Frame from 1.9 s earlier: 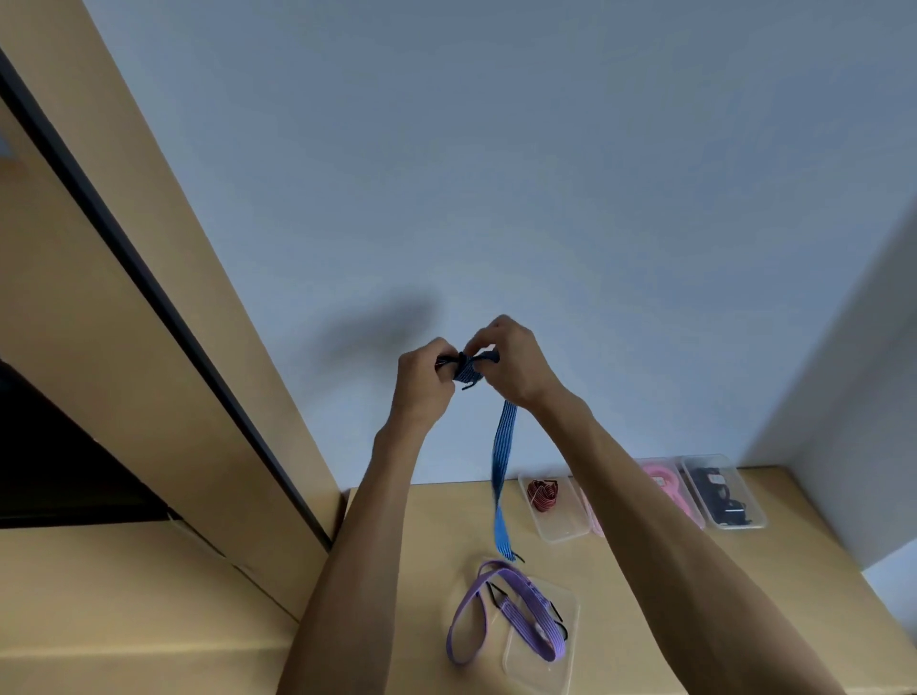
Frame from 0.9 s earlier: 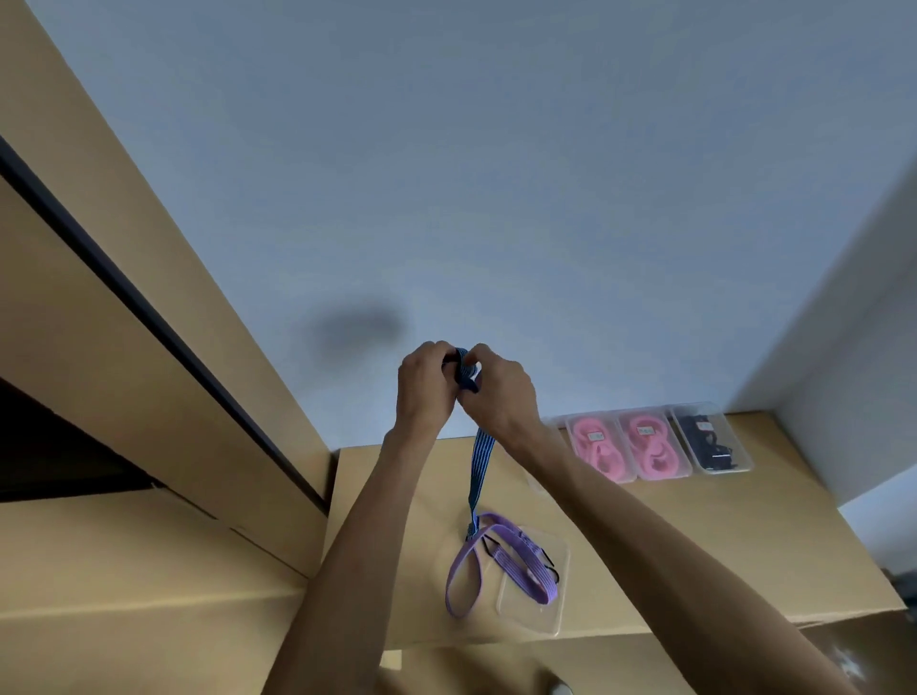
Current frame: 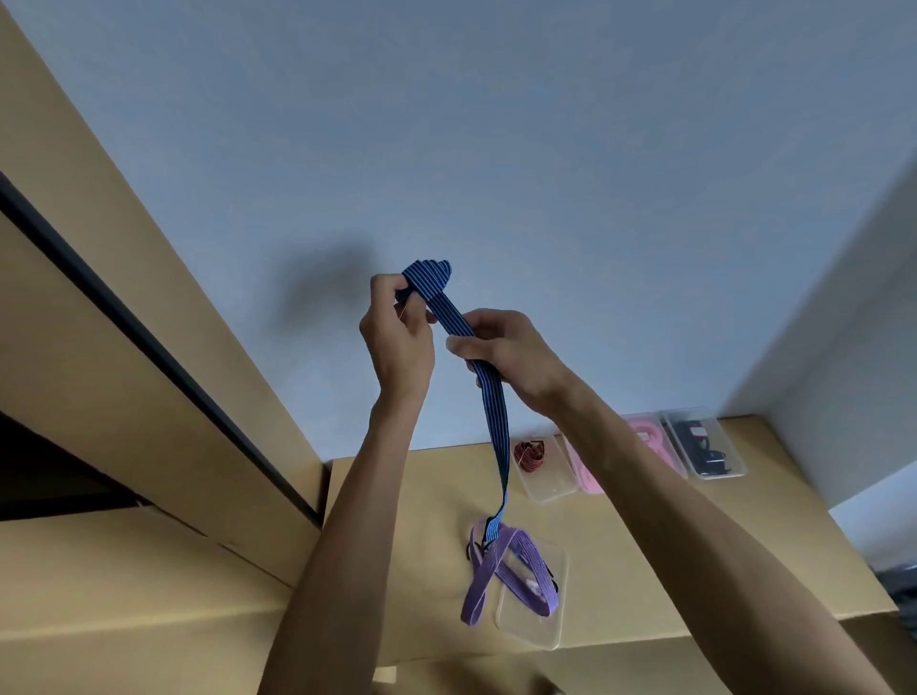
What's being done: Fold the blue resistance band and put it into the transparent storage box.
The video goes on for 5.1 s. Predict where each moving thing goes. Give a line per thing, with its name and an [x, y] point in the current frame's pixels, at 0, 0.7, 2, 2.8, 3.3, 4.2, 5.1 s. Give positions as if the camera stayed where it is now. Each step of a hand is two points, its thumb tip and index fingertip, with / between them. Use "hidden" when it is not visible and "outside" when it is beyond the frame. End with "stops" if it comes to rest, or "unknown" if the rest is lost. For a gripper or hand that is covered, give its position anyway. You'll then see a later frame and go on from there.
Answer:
blue striped resistance band: [434, 287] [476, 376] [449, 418] [466, 292] [472, 359] [490, 320] [460, 308]
left hand: [407, 299]/[409, 290] [457, 380]/[461, 374] [433, 427]/[437, 422] [440, 298]/[447, 293] [445, 360]/[458, 357] [473, 329]/[479, 329] [440, 314]/[443, 319]
right hand: [451, 342]/[450, 345] [467, 467]/[462, 467] [476, 498]/[481, 482] [468, 314]/[466, 311] [492, 346]/[469, 343] [500, 344]/[489, 347] [482, 332]/[476, 317]

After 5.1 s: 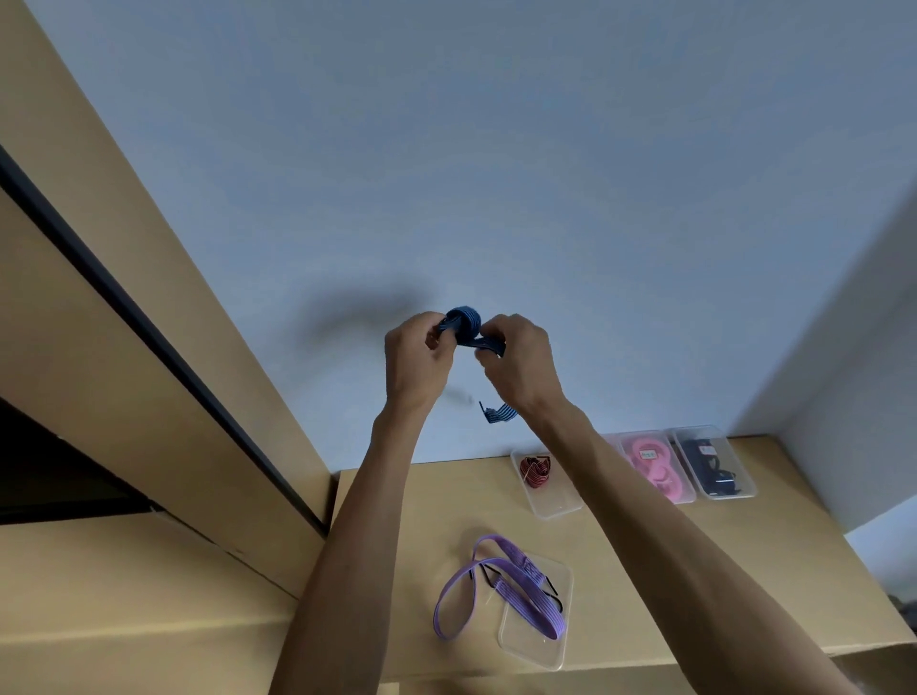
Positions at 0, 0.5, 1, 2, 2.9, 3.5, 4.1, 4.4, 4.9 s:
blue striped resistance band: [464, 325] [498, 370] [491, 322] [490, 396] [484, 343] [453, 359] [494, 375] [510, 367] [482, 351]
left hand: [445, 330]/[447, 336] [465, 371]/[483, 363] [473, 338]/[476, 335] [466, 386]/[480, 385] [470, 355]/[474, 349] [433, 369]/[438, 370] [468, 378]/[483, 370] [484, 376]/[499, 358] [459, 362]/[464, 362]
right hand: [485, 349]/[480, 334] [509, 346]/[498, 345] [493, 350]/[482, 361] [489, 369]/[483, 364] [494, 371]/[490, 379] [479, 386]/[484, 376] [503, 343]/[506, 361] [513, 356]/[505, 355] [509, 384]/[493, 392]

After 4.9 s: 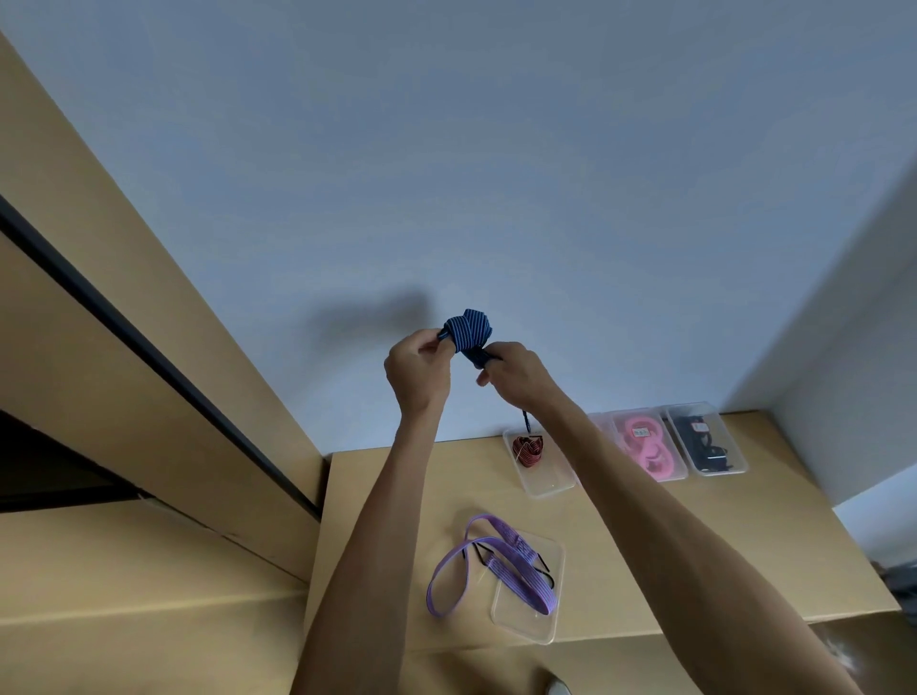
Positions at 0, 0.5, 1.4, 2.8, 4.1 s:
blue striped resistance band: [468, 332] [449, 356] [496, 360] [486, 340] [485, 345]
left hand: [445, 344]/[450, 345] [434, 365]/[439, 363] [482, 374]/[495, 354] [474, 356]/[476, 338] [489, 355]/[486, 346]
right hand: [497, 367]/[481, 374] [467, 373]/[454, 370] [512, 333]/[504, 334] [502, 334]/[515, 331] [508, 336]/[513, 342]

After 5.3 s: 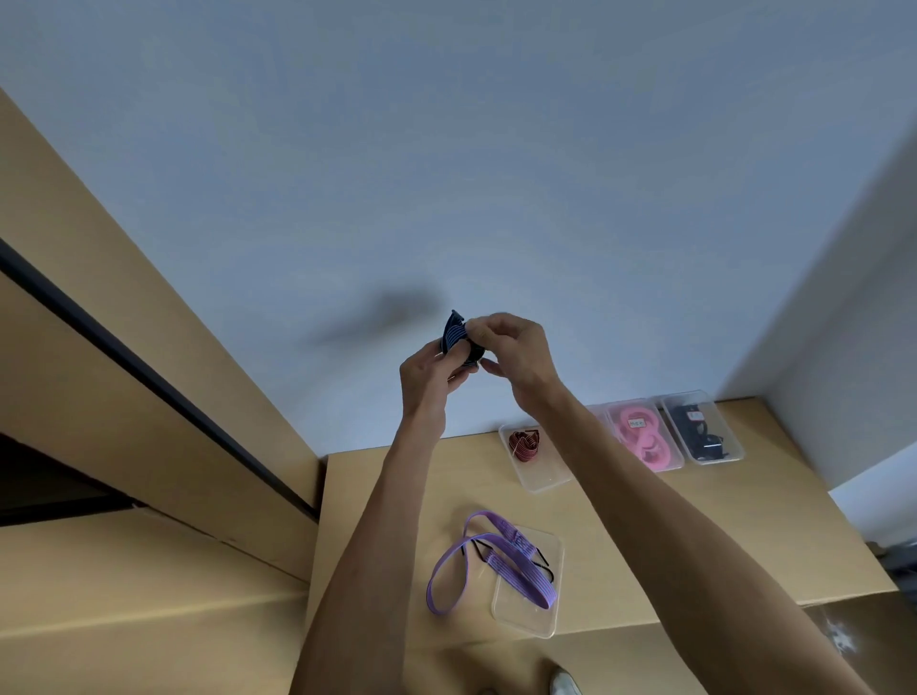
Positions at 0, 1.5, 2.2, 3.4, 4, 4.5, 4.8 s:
blue striped resistance band: [458, 337] [493, 395] [532, 431] [534, 455] [537, 457] [544, 432] [544, 432]
left hand: [467, 341]/[471, 340] [473, 408]/[477, 395] [525, 451]/[528, 446] [531, 466]/[520, 450] [512, 449]/[519, 429] [530, 447]/[524, 443] [536, 451]/[527, 429]
right hand: [469, 324]/[469, 334] [496, 403]/[512, 389] [541, 448]/[543, 425] [553, 460]/[543, 441] [554, 469]/[546, 447] [545, 445]/[561, 440] [543, 444]/[558, 440]

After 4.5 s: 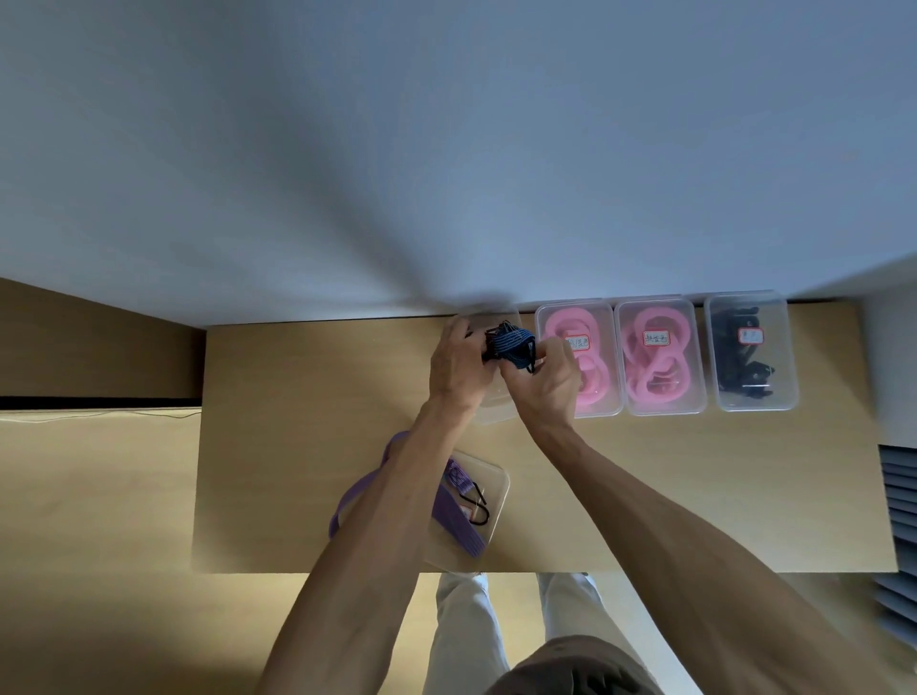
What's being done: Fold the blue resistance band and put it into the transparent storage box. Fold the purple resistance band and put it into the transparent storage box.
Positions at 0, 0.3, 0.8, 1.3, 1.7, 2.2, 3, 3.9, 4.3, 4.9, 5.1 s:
blue striped resistance band: [512, 345] [512, 345] [507, 338] [486, 331] [482, 339] [475, 337] [479, 341] [478, 342] [479, 340] [486, 349] [486, 349]
rolled red striped resistance band: [486, 344] [483, 344] [479, 343] [468, 351] [466, 348] [465, 356] [466, 355] [467, 352] [460, 346] [456, 353] [456, 353]
left hand: [490, 357]/[483, 348] [496, 364]/[490, 328] [478, 368]/[469, 325] [469, 363]/[464, 338] [457, 361]/[456, 348] [452, 357]/[453, 347] [452, 352]/[458, 348] [459, 365]/[460, 363] [461, 358]/[462, 348] [403, 433]/[419, 414] [382, 462]/[395, 443]
right hand: [509, 365]/[535, 363] [507, 364]/[530, 361] [496, 357]/[522, 349] [488, 350]/[498, 318] [490, 358]/[496, 327] [494, 342]/[486, 340] [486, 350]/[478, 345] [485, 359]/[479, 354] [486, 358]/[476, 356] [476, 422]/[459, 401] [449, 457]/[436, 437]

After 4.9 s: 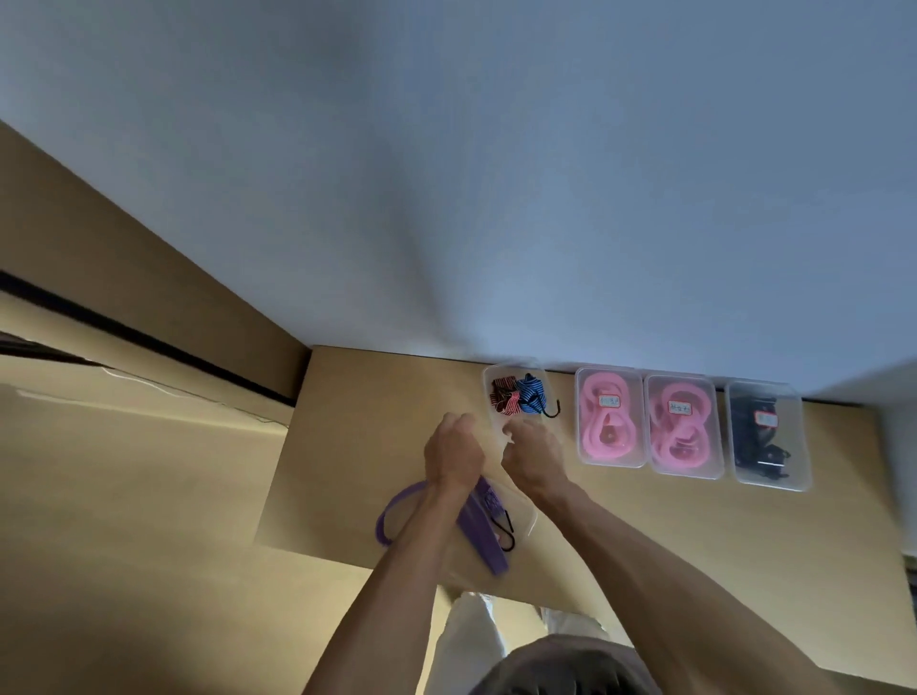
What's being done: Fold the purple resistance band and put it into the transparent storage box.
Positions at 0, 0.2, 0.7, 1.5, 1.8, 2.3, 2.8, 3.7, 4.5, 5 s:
purple resistance band: [473, 519] [473, 519] [454, 494] [460, 503] [459, 504] [427, 479] [355, 484] [416, 476] [375, 451] [367, 421]
left hand: [458, 441]/[472, 431] [437, 463]/[448, 452] [417, 493]/[419, 494] [418, 488]/[424, 487] [426, 487]/[426, 494] [440, 447]/[435, 447] [372, 309]/[385, 308] [391, 350]/[401, 331] [321, 233]/[329, 229] [286, 194]/[309, 199]
right hand: [517, 444]/[505, 427] [491, 470]/[482, 455] [474, 527]/[488, 510] [461, 521]/[463, 507] [461, 510]/[461, 505] [459, 470]/[460, 440] [393, 349]/[401, 354] [411, 275]/[413, 294] [374, 253]/[399, 201] [325, 222]/[394, 146]

